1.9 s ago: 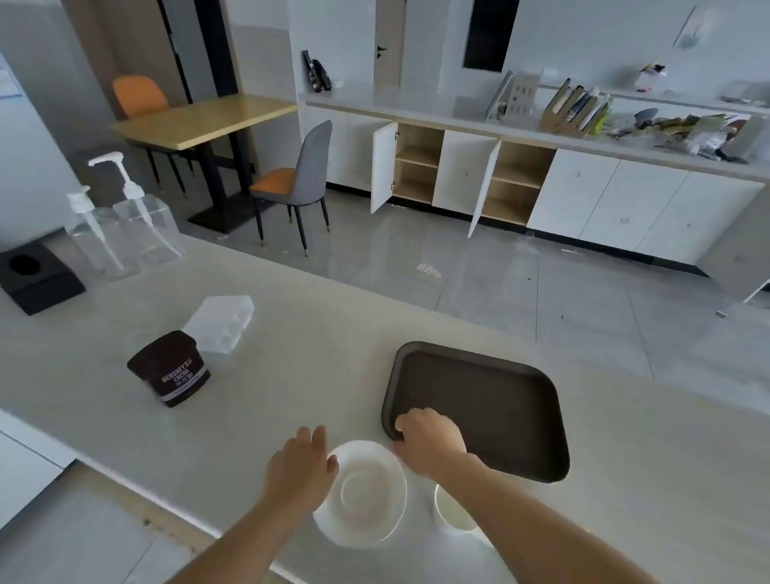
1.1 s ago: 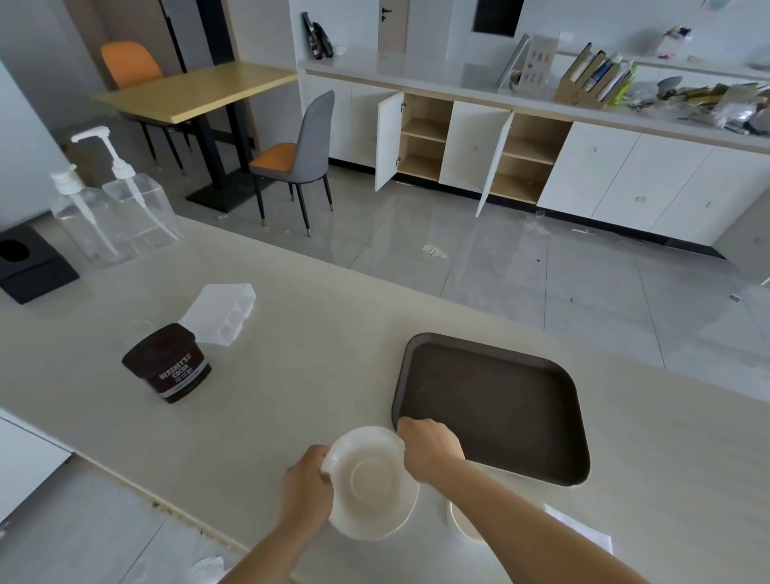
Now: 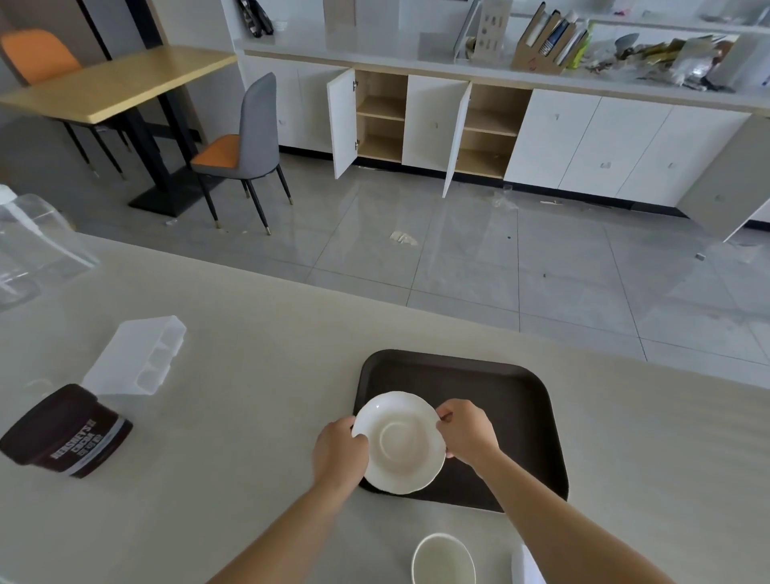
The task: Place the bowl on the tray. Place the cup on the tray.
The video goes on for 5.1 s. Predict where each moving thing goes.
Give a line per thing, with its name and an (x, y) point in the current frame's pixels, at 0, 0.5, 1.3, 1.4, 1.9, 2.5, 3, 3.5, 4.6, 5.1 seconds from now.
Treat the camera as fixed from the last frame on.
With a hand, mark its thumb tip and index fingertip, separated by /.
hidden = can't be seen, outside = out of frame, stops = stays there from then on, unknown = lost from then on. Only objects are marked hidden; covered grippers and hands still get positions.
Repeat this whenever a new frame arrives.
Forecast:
white cup with handle: (443, 564) (443, 564) (443, 564) (443, 564) (443, 564) (438, 563) (483, 452) (473, 423) stops
folded white napkin: (527, 568) (527, 568) (527, 568) (527, 568) (527, 568) (527, 568) (527, 568) (527, 568) (527, 568) outside
left hand: (353, 447)/(357, 446) (358, 437)/(357, 436) (343, 457)/(350, 435) (338, 470)/(341, 447) (341, 482)/(334, 453) stops
right hand: (450, 426)/(434, 425) (448, 419)/(433, 419) (445, 423)/(440, 419) (452, 428)/(448, 420) (503, 546)/(485, 541) outside (511, 480)/(510, 472) (500, 440)/(494, 427) outside (587, 569)/(598, 573)

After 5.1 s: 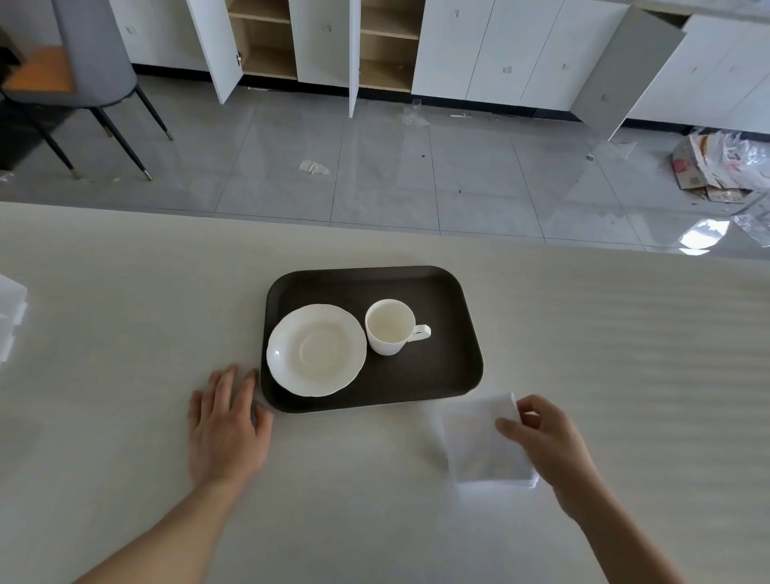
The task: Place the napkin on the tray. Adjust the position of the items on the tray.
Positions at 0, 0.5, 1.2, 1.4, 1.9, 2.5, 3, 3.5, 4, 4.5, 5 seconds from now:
shallow white bowl: (316, 349) (316, 349) (316, 349) (316, 349) (316, 349) (316, 349) (317, 350) (317, 326) (312, 309) stops
folded white napkin: (487, 441) (480, 312) (448, 328) (449, 330) (446, 334) (428, 326) stops
right hand: (499, 425)/(507, 426) (488, 331)/(514, 308) (471, 351)/(478, 346) (471, 351)/(479, 348) (482, 345)/(481, 345) (351, 280)/(354, 278) (334, 309)/(331, 311) (339, 285)/(333, 290) (344, 274)/(338, 280) (353, 274)/(343, 280) (356, 276)/(346, 280)

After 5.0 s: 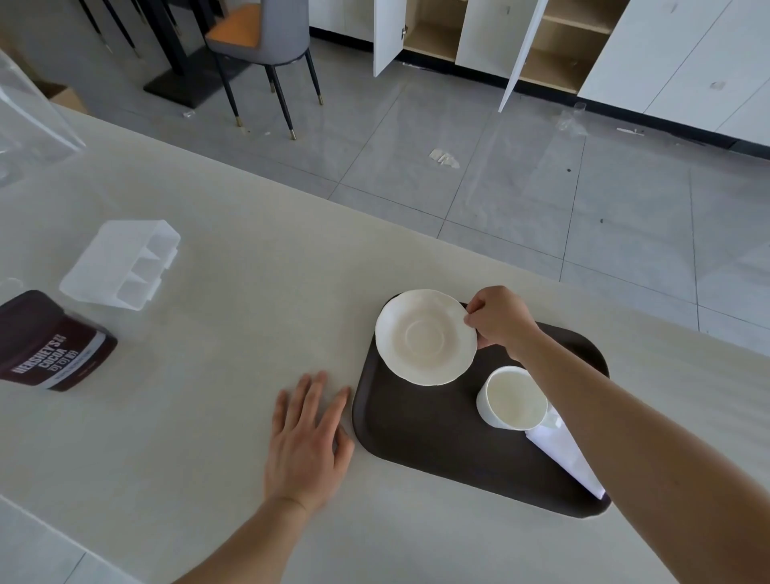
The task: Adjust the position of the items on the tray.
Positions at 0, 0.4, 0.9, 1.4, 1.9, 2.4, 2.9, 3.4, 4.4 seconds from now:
white cup with handle: (513, 399) (513, 399) (511, 397) (513, 384) (516, 362) (517, 348) (514, 348) stops
folded white napkin: (567, 452) (567, 452) (567, 452) (567, 452) (567, 452) (567, 452) (567, 452) (567, 452) (603, 447)
left hand: (338, 431)/(342, 394) (338, 431)/(341, 394) (336, 431)/(340, 396) (335, 431)/(339, 395) (334, 430)/(339, 395) (335, 430)/(340, 395) (334, 431)/(339, 395) (336, 432)/(339, 396) (492, 477)/(498, 440)
right hand: (482, 318)/(470, 319) (538, 325)/(529, 325) (552, 430)/(550, 418) (535, 417)/(538, 424) (522, 389)/(527, 413) (512, 372)/(511, 397) (507, 371)/(507, 395) (499, 374)/(508, 393) (631, 453)/(627, 452)

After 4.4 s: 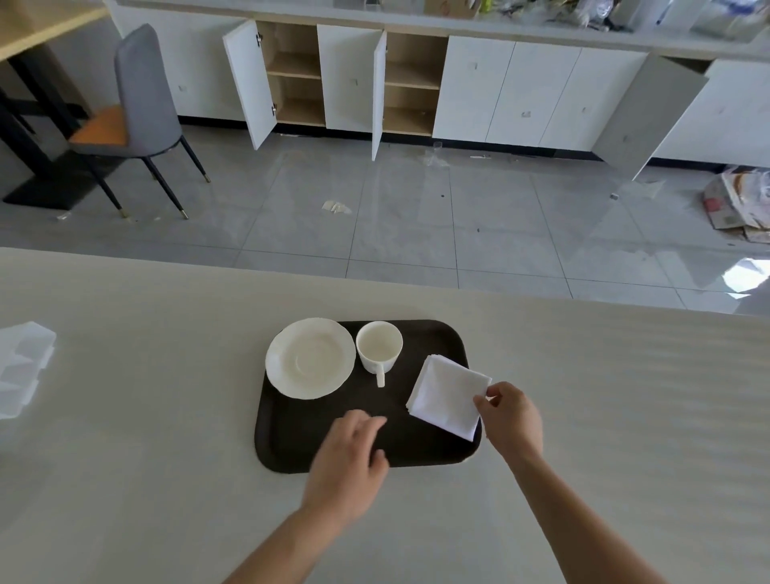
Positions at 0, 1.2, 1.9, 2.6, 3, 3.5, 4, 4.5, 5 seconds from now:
folded white napkin: (449, 396) (433, 376) (432, 364) (429, 357) stops
left hand: (378, 452)/(379, 421) (423, 429)/(422, 394) (411, 409)/(417, 382) (421, 391)/(419, 362) (437, 382)/(430, 337) (445, 402)/(439, 354) (446, 404)/(433, 359) (447, 387)/(428, 340) (440, 413)/(423, 366)
right hand: (483, 397)/(484, 399) (439, 398)/(449, 356) (444, 394)/(448, 359) (442, 384)/(437, 359) (435, 381)/(444, 335) (449, 394)/(450, 359) (453, 388)/(450, 362) (443, 369)/(444, 336) (451, 392)/(446, 364)

